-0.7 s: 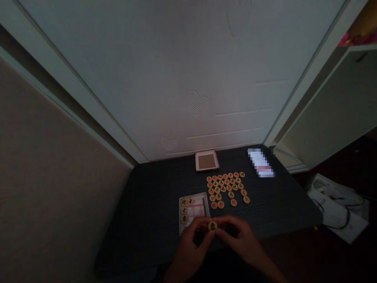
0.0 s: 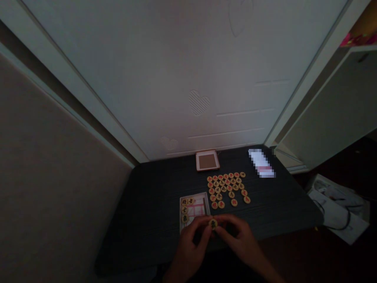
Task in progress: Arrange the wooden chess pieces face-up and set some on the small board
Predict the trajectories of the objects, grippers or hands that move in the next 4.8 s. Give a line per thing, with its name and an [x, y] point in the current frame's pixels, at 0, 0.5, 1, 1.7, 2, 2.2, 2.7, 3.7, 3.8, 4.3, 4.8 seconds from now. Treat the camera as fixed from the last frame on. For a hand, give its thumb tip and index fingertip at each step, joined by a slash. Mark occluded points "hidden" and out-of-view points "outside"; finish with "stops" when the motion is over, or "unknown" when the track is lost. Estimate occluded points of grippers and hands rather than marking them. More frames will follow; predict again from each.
round wooden chess piece with black character: [213, 225] [214, 223] [212, 209] [202, 204] [198, 202] stops
left hand: [211, 227]/[215, 221] [212, 229]/[215, 219] [196, 219]/[198, 217] [182, 211]/[184, 206] [181, 212]/[184, 206] [181, 212]/[184, 206] [181, 212]/[184, 207] [184, 214]/[183, 207] stops
right hand: [216, 229]/[212, 222] [216, 227]/[212, 220] [211, 212]/[209, 208] [197, 200]/[196, 201] [198, 199]/[197, 201] [200, 203]/[198, 202] [200, 202]/[198, 203] [239, 215]/[235, 212] [238, 215]/[234, 212] [240, 215]/[236, 212] [235, 210]/[233, 203]

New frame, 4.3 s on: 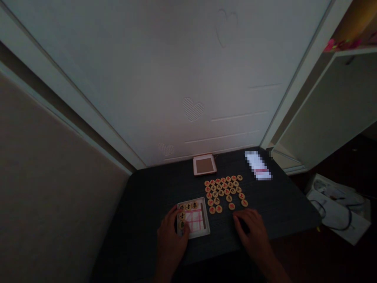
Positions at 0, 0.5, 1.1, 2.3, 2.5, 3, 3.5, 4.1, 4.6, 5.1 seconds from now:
round wooden chess piece with black character: [229, 199] [229, 199] [231, 198] [239, 218] [230, 223] [214, 232] [209, 233] [213, 230] stops
left hand: [184, 222]/[182, 211] [183, 221]/[180, 211] [182, 218]/[178, 210] [212, 234]/[216, 232] [216, 234]/[218, 231] [215, 232]/[215, 228] [215, 231]/[211, 232] [212, 232]/[214, 227] [210, 234]/[212, 226] [210, 233]/[211, 226]
right hand: [237, 220]/[233, 217] [232, 214]/[230, 207] [231, 212]/[230, 200] [240, 226]/[238, 219] [233, 231]/[229, 222] [218, 242]/[213, 229] [217, 244]/[210, 234] [217, 239]/[212, 227] [214, 237]/[211, 225] [212, 236]/[211, 226]

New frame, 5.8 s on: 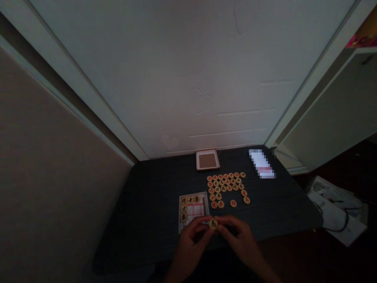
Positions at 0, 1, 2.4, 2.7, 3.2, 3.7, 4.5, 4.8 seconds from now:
left hand: [213, 229]/[214, 219] [212, 225]/[214, 221] [216, 227]/[218, 218] [216, 225]/[216, 216] [217, 224]/[216, 218] [212, 220]/[214, 220] [216, 225]/[216, 215] [214, 231]/[216, 220]
right hand: [217, 227]/[213, 222] [218, 225]/[214, 220] [221, 219]/[218, 219] [221, 224]/[216, 216] [219, 231]/[213, 222] [219, 231]/[213, 223] [219, 224]/[217, 218] [217, 223]/[215, 219]

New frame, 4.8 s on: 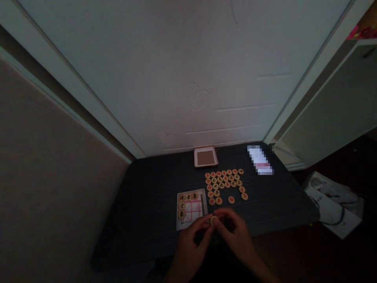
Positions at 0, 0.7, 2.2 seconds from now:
round wooden chess piece with black character: [214, 221] hidden [181, 224]
left hand: [211, 227]/[213, 217] [177, 225]/[181, 221] [178, 221]/[180, 217]
right hand: [214, 220]/[213, 216] [184, 216]/[181, 216] [189, 220]/[182, 218]

